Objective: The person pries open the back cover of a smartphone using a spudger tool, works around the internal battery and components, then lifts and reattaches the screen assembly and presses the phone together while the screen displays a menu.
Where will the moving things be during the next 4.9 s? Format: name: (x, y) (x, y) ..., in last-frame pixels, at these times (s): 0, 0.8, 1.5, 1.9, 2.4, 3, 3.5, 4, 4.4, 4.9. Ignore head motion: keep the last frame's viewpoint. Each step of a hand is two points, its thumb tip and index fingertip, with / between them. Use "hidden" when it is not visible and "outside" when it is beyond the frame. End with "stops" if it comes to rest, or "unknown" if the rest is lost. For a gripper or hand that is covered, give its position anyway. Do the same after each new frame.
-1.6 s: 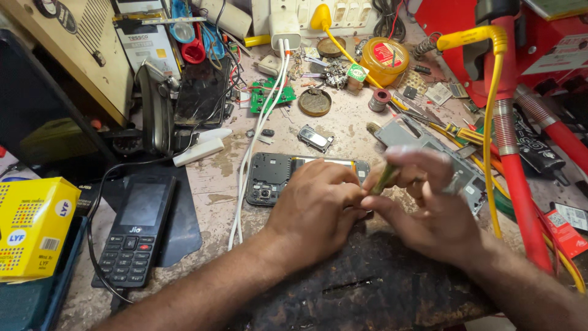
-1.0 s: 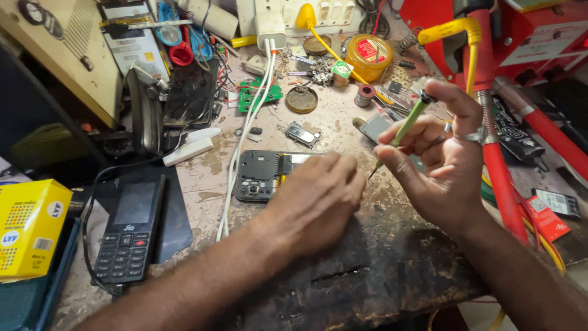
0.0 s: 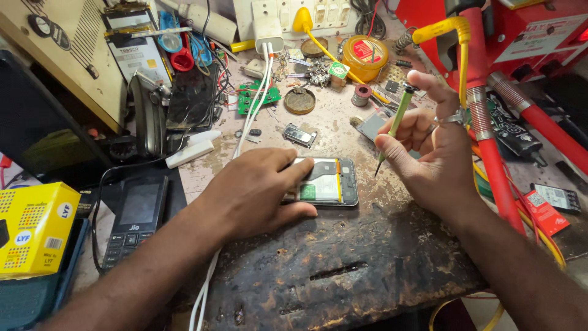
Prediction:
smartphone with exposed battery: (300, 182) (302, 151) (298, 155) (300, 161) (301, 161) (310, 157) (320, 189) (316, 195) stops
green precision screwdriver: (396, 125) (400, 121) (393, 125) (378, 165) (404, 141) (403, 139) (415, 145) (397, 154) (375, 171) (353, 168)
left hand: (315, 214)/(311, 160) (323, 138)/(297, 135) (321, 141)/(305, 136) (325, 112)/(315, 115) (329, 118)/(297, 143) (332, 137)/(320, 139) (324, 209)/(326, 189) (328, 232)/(328, 201) (320, 218)/(306, 156) (298, 232)/(281, 147)
right hand: (379, 141)/(415, 77) (385, 133)/(419, 74) (389, 141)/(395, 86) (373, 169)/(352, 157) (384, 135)/(375, 124) (377, 138)/(376, 143) (392, 155)/(385, 147) (385, 165)/(376, 157) (365, 175)/(363, 156) (370, 170)/(371, 165)

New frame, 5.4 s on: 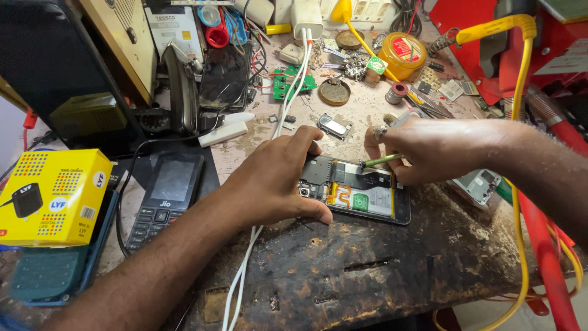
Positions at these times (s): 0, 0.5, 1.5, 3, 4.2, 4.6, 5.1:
green precision screwdriver: (386, 159) (417, 106) (410, 126) (428, 101) (417, 107) stops
left hand: (329, 222)/(318, 138) (321, 218)/(314, 144) (339, 218)/(328, 156) (367, 159)/(364, 162) (363, 173)/(353, 171) (371, 174)/(354, 169) (356, 140)/(352, 133)
right hand: (391, 179)/(376, 161) (419, 108)/(409, 94) (403, 138)/(430, 95) (416, 116)/(456, 64) (408, 122)/(434, 68) stops

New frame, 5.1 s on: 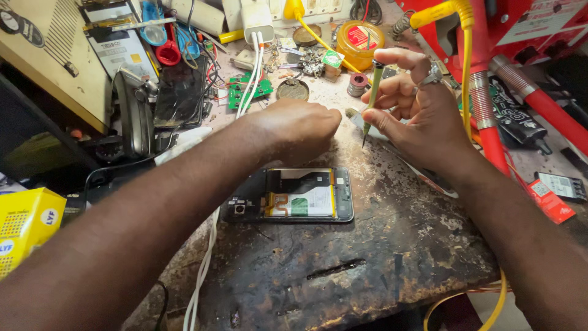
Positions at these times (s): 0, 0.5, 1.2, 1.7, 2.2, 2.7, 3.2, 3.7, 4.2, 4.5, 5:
smartphone with exposed battery: (288, 194) (288, 194) (313, 198) (312, 199) (310, 200) (309, 201) (310, 200) (309, 199) (313, 197) (322, 184) (346, 148)
green precision screwdriver: (372, 99) (379, 92) (302, 118) (301, 129) (305, 130) (295, 136) (290, 139) (303, 125) (366, 182) (376, 186) (421, 129)
left hand: (322, 139)/(319, 132) (282, 215)/(276, 154) (282, 168)/(296, 154) (292, 175)/(297, 166) (291, 176)/(299, 166) (290, 177)/(296, 168) (290, 177)/(293, 168) (288, 174)/(296, 158) (248, 169)/(269, 144) (244, 179)/(272, 141) (250, 166)/(261, 128)
right hand: (366, 116)/(381, 58) (373, 109)/(396, 50) (301, 132)/(316, 73) (306, 145)/(320, 92) (310, 144)/(326, 91) (306, 159)/(312, 105) (302, 165)/(308, 112) (314, 138)/(328, 88) (355, 238)/(355, 171) (366, 200)/(375, 167) (396, 128)/(402, 146)

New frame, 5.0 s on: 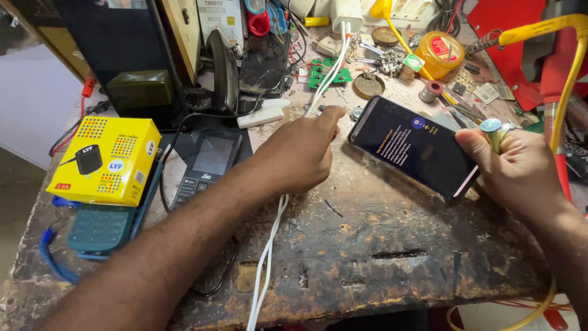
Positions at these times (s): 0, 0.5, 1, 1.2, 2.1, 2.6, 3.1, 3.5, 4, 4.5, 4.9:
smartphone with exposed battery: (416, 147) (430, 138) (364, 149) (368, 151) (366, 151) (359, 151) (358, 149) (349, 142) (352, 146) (359, 148) (363, 153)
green precision screwdriver: (496, 143) (530, 156) (453, 157) (434, 118) (427, 107) stops
grey phone back cover: (498, 144) (498, 144) (498, 144) (498, 144) (498, 144) (498, 144) (498, 144) (492, 138) (543, 174) stops
left hand: (320, 145)/(337, 112) (385, 145)/(361, 137) (347, 123)/(381, 145) (343, 122)/(386, 145) (330, 115)/(382, 132) (346, 115)/(370, 133) (362, 119)/(369, 129) (334, 102)/(356, 144) (338, 104)/(359, 152) (358, 113)/(371, 139) (380, 135)/(373, 139)
right hand: (466, 138)/(465, 156) (489, 145)/(485, 149) (428, 156)/(442, 137) (434, 132)/(431, 117) (407, 148)/(390, 139) (401, 179)/(383, 132) (405, 162)/(396, 140) (471, 161)/(477, 147) (500, 110)/(495, 95) (467, 95)/(467, 96) (452, 99)/(456, 86)

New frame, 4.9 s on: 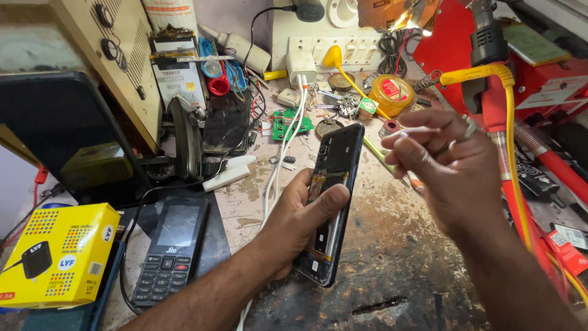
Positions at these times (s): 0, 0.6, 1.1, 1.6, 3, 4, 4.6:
smartphone with exposed battery: (330, 204) (336, 212) (342, 212) stops
small metal SIM ejector pin: (402, 134) (387, 154) (384, 157) (384, 163) (397, 159) (389, 164) (382, 166)
left hand: (340, 189)/(340, 186) (350, 202)/(345, 188) (370, 216)/(341, 184) (375, 220)/(336, 184) (377, 218)/(333, 186) (374, 215)/(333, 186) (377, 220)/(331, 181)
right hand: (404, 144)/(406, 131) (393, 164)/(400, 153) (390, 171)/(399, 164) (390, 175)/(400, 166) (398, 162)/(410, 158) (388, 170)/(401, 165) (388, 173)/(396, 169)

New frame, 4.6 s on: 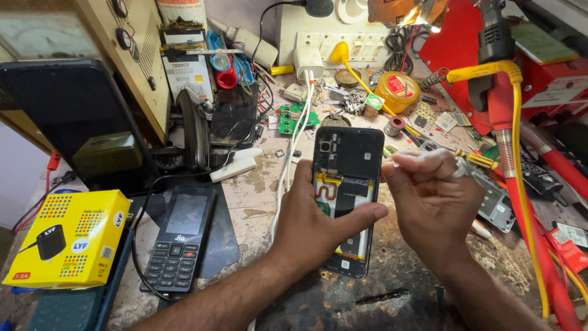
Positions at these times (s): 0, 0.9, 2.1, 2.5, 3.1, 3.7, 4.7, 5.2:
smartphone with exposed battery: (346, 200) (298, 167) (320, 178) (333, 191) (334, 191) (332, 189) (329, 184) (332, 190)
small metal SIM ejector pin: (388, 160) hidden hidden (382, 143) (382, 143) (372, 151) hidden hidden
left hand: (382, 212)/(337, 174) (279, 143)/(299, 148) (339, 172)/(324, 157) (364, 201)/(333, 165) (367, 201)/(334, 164) (371, 204)/(322, 162) (369, 194)/(320, 161) (369, 206)/(308, 172)
right hand: (393, 168)/(401, 163) (431, 128)/(427, 124) (363, 131)/(356, 110) (399, 138)/(402, 128) (395, 142)/(402, 137) (384, 155)/(396, 152) (384, 128)/(380, 121) (378, 156)/(379, 130)

